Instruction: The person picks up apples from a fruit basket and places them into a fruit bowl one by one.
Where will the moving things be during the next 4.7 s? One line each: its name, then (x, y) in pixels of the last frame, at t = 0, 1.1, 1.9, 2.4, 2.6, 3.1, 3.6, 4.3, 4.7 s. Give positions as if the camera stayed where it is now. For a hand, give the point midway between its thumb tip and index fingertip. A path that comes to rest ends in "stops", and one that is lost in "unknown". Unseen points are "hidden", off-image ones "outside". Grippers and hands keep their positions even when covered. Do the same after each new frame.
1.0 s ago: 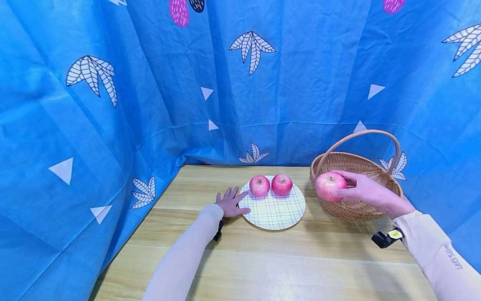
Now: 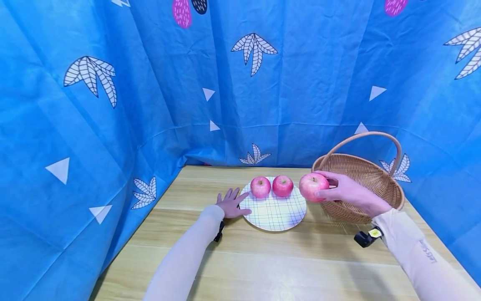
pink-red apple: (314, 187) (295, 187) (282, 191) (277, 195) (274, 198) (269, 203) (267, 206) stops
right hand: (311, 185) (290, 184) (277, 187) (273, 192) (271, 194) (264, 199) stops

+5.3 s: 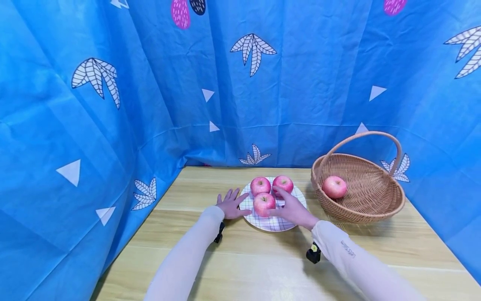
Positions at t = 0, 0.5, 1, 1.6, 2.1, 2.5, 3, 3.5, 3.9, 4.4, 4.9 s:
right hand: (266, 200) (278, 195) (291, 189) (313, 181) (330, 174) (339, 167) (342, 166) (339, 167) (341, 170) (342, 173) (340, 178)

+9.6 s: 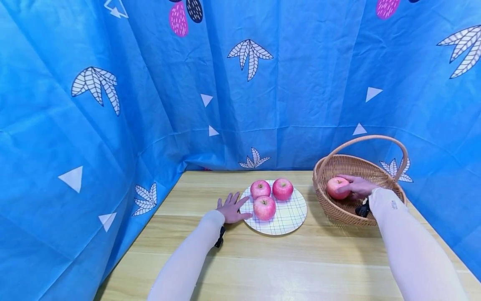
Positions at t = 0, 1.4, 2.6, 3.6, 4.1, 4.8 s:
pale pink apple: (338, 188) (342, 185) (350, 180) (356, 176) (356, 177) (348, 182)
right hand: (334, 184) (337, 182) (346, 176) (353, 172) (353, 173) (345, 178)

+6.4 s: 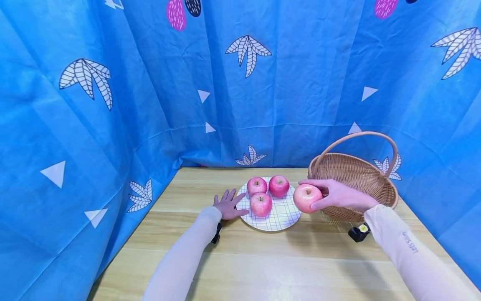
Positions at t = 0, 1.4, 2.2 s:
pale pink apple: (307, 198) (293, 198) (288, 202)
right hand: (303, 195) (287, 196) (283, 198)

